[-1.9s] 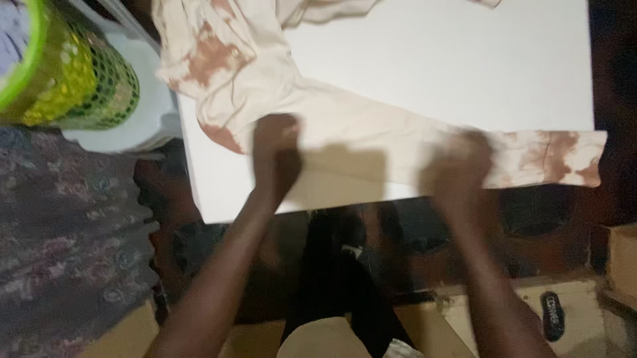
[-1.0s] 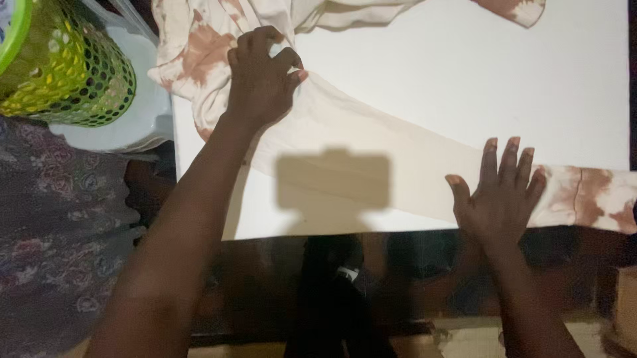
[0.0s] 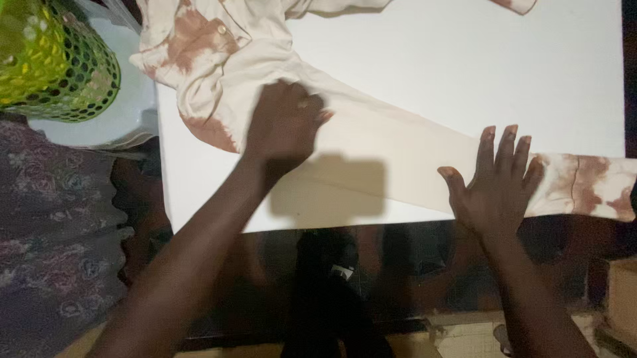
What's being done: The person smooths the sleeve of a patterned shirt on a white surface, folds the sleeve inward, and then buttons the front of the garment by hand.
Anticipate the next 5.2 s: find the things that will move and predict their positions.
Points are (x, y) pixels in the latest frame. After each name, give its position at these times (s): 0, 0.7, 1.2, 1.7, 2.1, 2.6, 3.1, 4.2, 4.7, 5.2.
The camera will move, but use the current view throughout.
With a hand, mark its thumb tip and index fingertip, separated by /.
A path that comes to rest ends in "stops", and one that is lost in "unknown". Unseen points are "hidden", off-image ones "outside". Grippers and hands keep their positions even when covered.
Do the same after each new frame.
cream and brown tie-dye shirt: (269, 65) (289, 53) (339, 50) (322, 31) (296, 48) (299, 46) (294, 48) (289, 44) (288, 30) (286, 36)
left hand: (332, 127)/(321, 105) (355, 128)/(358, 88) (402, 118)/(402, 93) (316, 77)/(294, 61) (404, 148)/(397, 112) (424, 174)/(402, 100) (418, 183)/(397, 101) (322, 125)/(309, 75) (324, 146)/(306, 84) (324, 148)/(306, 86)
right hand: (444, 170)/(494, 131) (358, 170)/(396, 121) (446, 224)/(457, 207) (367, 181)/(363, 180) (537, 162)/(530, 179) (522, 158)/(556, 140) (486, 143)/(501, 104) (489, 142)/(508, 106) (365, 142)/(391, 93) (514, 130)/(552, 100)

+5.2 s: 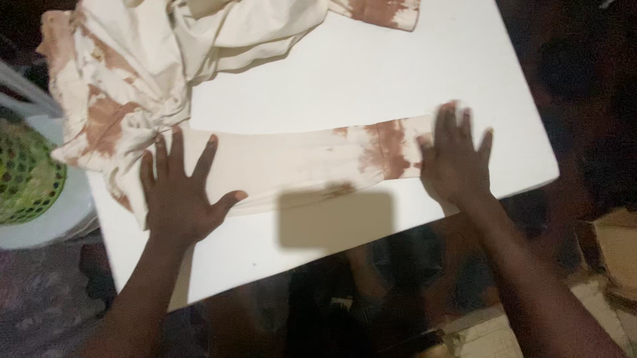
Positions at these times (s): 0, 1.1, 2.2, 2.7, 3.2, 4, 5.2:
cream and brown tie-dye shirt: (174, 99) (159, 115) (171, 96) (168, 111) (193, 126) (188, 118) (205, 126)
left hand: (246, 194)/(214, 139) (289, 207)/(259, 144) (280, 211)/(242, 140) (290, 222)/(261, 155) (295, 226)/(290, 224) (222, 164)/(180, 127) (125, 245)/(76, 220)
right hand: (419, 136)/(446, 102) (300, 197)/(304, 143) (406, 147)/(439, 154) (423, 150)/(449, 144) (541, 135)/(580, 106) (405, 209)/(423, 145) (411, 204)/(433, 143)

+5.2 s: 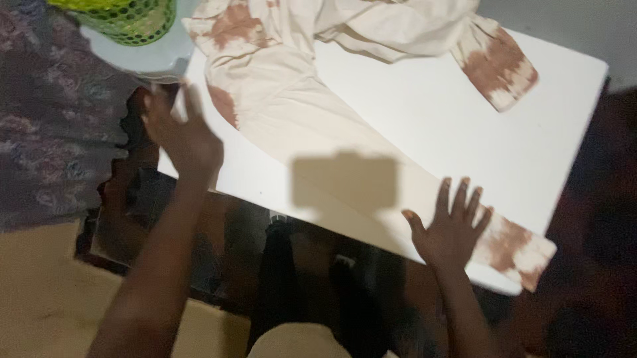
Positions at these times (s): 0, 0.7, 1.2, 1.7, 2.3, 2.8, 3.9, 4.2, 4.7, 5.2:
cream and brown tie-dye shirt: (299, 65) (289, 57) (297, 41) (299, 56) (296, 45) (291, 33) (322, 65) (346, 62) (376, 53) (385, 56)
left hand: (200, 115)/(181, 78) (238, 111)/(237, 120) (234, 111)/(241, 121) (215, 67)/(202, 64) (227, 17)/outside (165, 72)/(170, 83) (235, 114)/(215, 98) (241, 68)/(219, 81) (315, 61)/(306, 40) (307, 78)/(312, 38)
right hand: (406, 211)/(451, 179) (389, 253)/(410, 222) (388, 231)/(412, 217) (397, 209)/(410, 191) (401, 211)/(415, 193) (403, 202)/(412, 188) (445, 174)/(442, 167) (436, 192)/(439, 180) (356, 133)/(377, 104) (377, 95)/(380, 77)

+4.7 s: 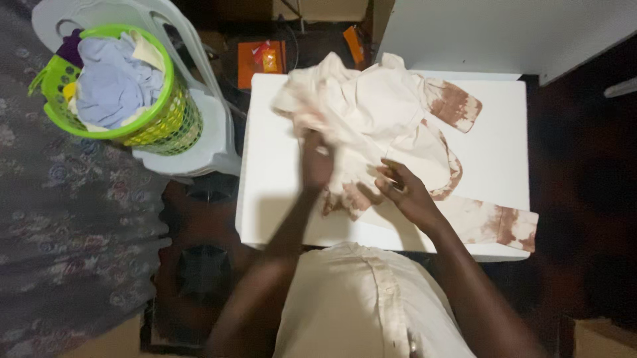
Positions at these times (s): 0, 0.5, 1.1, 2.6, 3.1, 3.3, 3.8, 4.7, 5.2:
cream and brown tie-dye shirt: (373, 134) (382, 137) (410, 152) (410, 154) (418, 158) (424, 172) (431, 165) (421, 187) (399, 186)
left hand: (333, 145)/(325, 134) (339, 158)/(338, 137) (355, 129)/(355, 119) (360, 189)/(362, 168) (372, 240)/(395, 201) (398, 181)/(380, 148) (392, 88)/(391, 79) (393, 267)/(390, 232) (342, 187)/(341, 182)
right hand: (377, 183)/(383, 163) (383, 159)/(381, 148) (483, 129)/(492, 103) (405, 192)/(407, 176) (407, 220)/(402, 201) (404, 245)/(400, 230) (434, 241)/(425, 219) (396, 257)/(396, 232) (375, 256)/(373, 240)

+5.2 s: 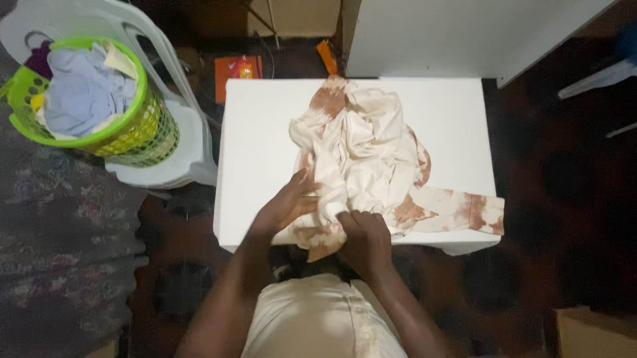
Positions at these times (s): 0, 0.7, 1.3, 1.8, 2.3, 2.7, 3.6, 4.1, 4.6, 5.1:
cream and brown tie-dye shirt: (363, 169) (362, 163) (360, 152) (352, 159) (354, 161) (349, 158) (354, 151) stops
left hand: (310, 172)/(311, 172) (324, 55)/(336, 60) (333, 205)/(325, 170) (296, 202)/(296, 185) (308, 197)/(304, 184) (313, 186)/(305, 172) (307, 182)/(306, 163) (308, 177)/(303, 157) (301, 179)/(301, 167) (313, 183)/(307, 170)
right hand: (342, 236)/(340, 220) (356, 233)/(350, 205) (352, 202)/(346, 186) (334, 194)/(335, 178) (333, 190)/(332, 179) (331, 185)/(333, 172) (333, 180)/(338, 162) (321, 174)/(332, 155) (330, 178)/(334, 168) (323, 178)/(330, 170)

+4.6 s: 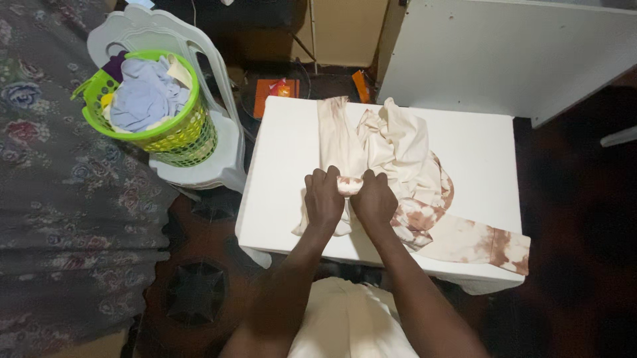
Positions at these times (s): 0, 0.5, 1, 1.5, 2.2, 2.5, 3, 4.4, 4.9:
left hand: (334, 189)/(335, 177) (345, 193)/(340, 180) (342, 197)/(344, 179) (346, 203)/(343, 187) (344, 198)/(340, 185) (344, 198)/(337, 182) (349, 197)/(344, 185) (342, 192)/(335, 178) (349, 185)/(335, 166)
right hand: (361, 190)/(365, 182) (354, 190)/(362, 183) (364, 198)/(365, 183) (353, 202)/(357, 184) (354, 199)/(362, 183) (361, 194)/(362, 185) (356, 195)/(366, 183) (354, 191)/(369, 181) (353, 187)/(366, 174)

